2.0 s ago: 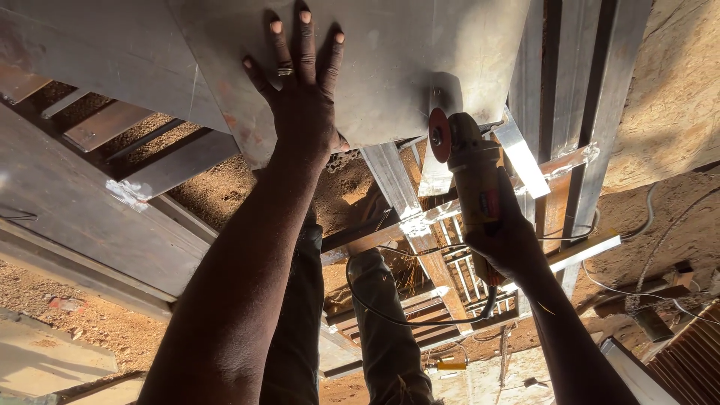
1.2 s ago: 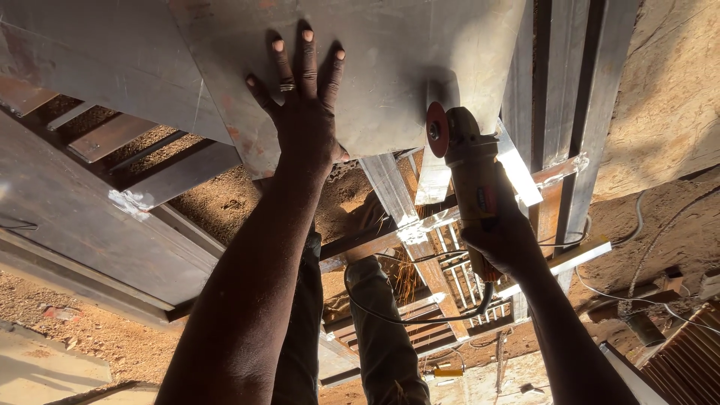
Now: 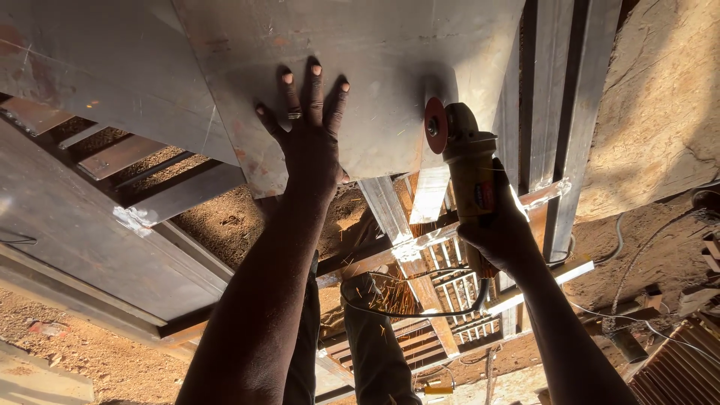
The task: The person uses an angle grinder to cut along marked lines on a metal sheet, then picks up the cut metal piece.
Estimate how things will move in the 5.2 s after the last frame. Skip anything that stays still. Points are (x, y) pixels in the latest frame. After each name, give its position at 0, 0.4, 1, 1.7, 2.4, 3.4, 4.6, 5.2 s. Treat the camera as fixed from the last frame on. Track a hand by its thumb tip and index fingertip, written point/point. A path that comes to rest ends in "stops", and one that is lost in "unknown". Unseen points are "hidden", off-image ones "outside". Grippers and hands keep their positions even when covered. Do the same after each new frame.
yellow angle grinder with red disc: (472, 175) (474, 163) (476, 148) (480, 128) (485, 102) (493, 60) outside (499, 28)
left hand: (349, 160)/(348, 79) (324, 129)/(347, 79) (316, 128)/(347, 77) (337, 141)/(348, 77) (337, 145)/(345, 84) (330, 139)/(347, 83) (317, 131)/(347, 79) (316, 125)/(347, 76)
right hand: (463, 233)/(489, 160) (463, 222)/(498, 146) (466, 209)/(497, 128) (467, 194)/(505, 113) (467, 170)/(517, 82) (475, 137)/(531, 36) (489, 82)/outside (477, 112)/outside

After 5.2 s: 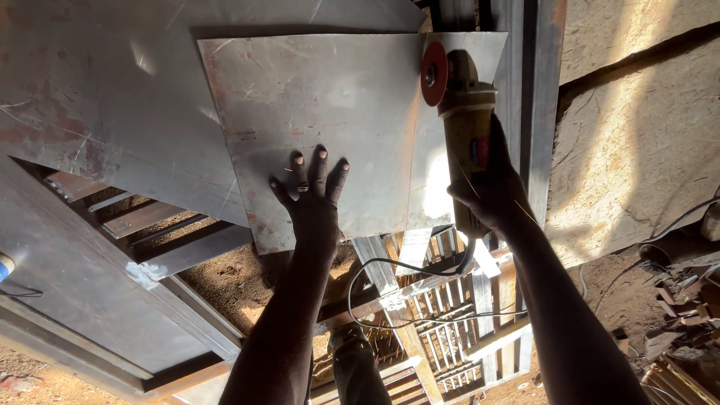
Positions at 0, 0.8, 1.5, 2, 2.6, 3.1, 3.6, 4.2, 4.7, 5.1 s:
yellow angle grinder with red disc: (467, 133) (452, 219) (445, 263) (440, 279) (440, 273) (444, 261) (439, 273) (439, 274) (443, 261) (445, 253)
right hand: (452, 193)/(493, 112) (443, 269)/(474, 203) (440, 306)/(463, 250) (436, 318)/(458, 260) (435, 311)/(460, 256) (437, 302)/(457, 250) (435, 313)/(457, 256) (435, 317)/(458, 259) (437, 302)/(452, 256) (440, 296)/(453, 263)

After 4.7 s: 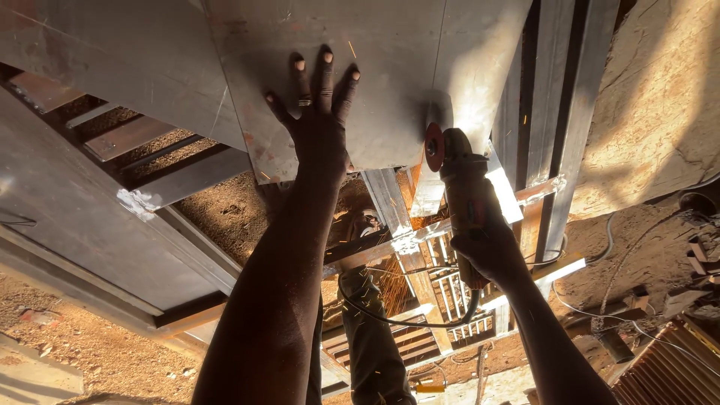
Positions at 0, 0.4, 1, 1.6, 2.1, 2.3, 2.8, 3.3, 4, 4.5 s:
yellow angle grinder with red disc: (466, 198) (468, 191) (470, 186) (470, 180) (465, 184) (473, 173) (476, 154) (483, 127) (495, 84) (510, 29)
right hand: (457, 242)/(476, 193) (460, 236)/(476, 202) (458, 231)/(485, 171) (460, 229)/(490, 166) (454, 230)/(480, 166) (460, 220)/(497, 153) (458, 204)/(501, 130) (467, 186)/(509, 108) (475, 148)/(531, 57) (489, 107)/(543, 2)

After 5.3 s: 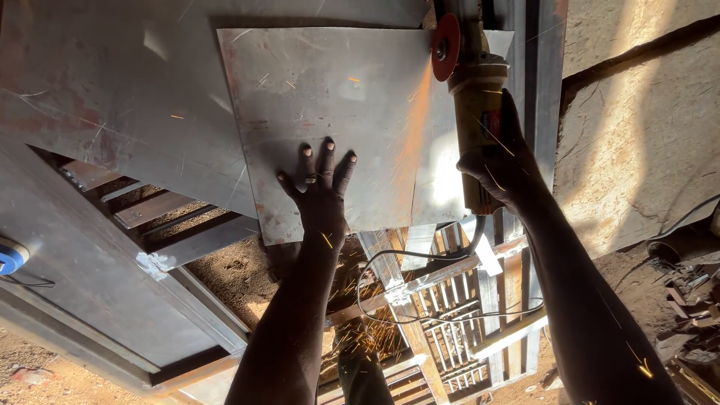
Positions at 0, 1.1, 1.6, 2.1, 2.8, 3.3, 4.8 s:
yellow angle grinder with red disc: (478, 107) (473, 128) (470, 137) (466, 157) (464, 182) (459, 195) (459, 279)
right hand: (464, 171)/(504, 87) (455, 184)/(497, 101) (454, 194)/(491, 117) (455, 213)/(491, 144) (453, 232)/(481, 168) (449, 243)/(476, 180) (450, 321)/(479, 267)

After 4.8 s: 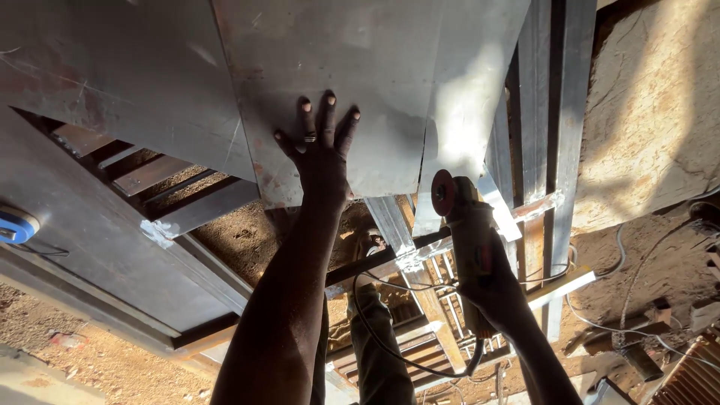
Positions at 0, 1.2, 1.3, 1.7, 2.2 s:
yellow angle grinder with red disc: (471, 244) (465, 329) (458, 324) (430, 278) (431, 283)
left hand: (332, 146)/(360, 110) outside/(441, 388) (425, 404)/(416, 370) (311, 188)/(327, 188) (310, 201)/(323, 195)
right hand: (461, 287)/(493, 231) (451, 367)/(468, 323) (443, 360)/(461, 319) (418, 313)/(445, 275) (416, 324)/(445, 281)

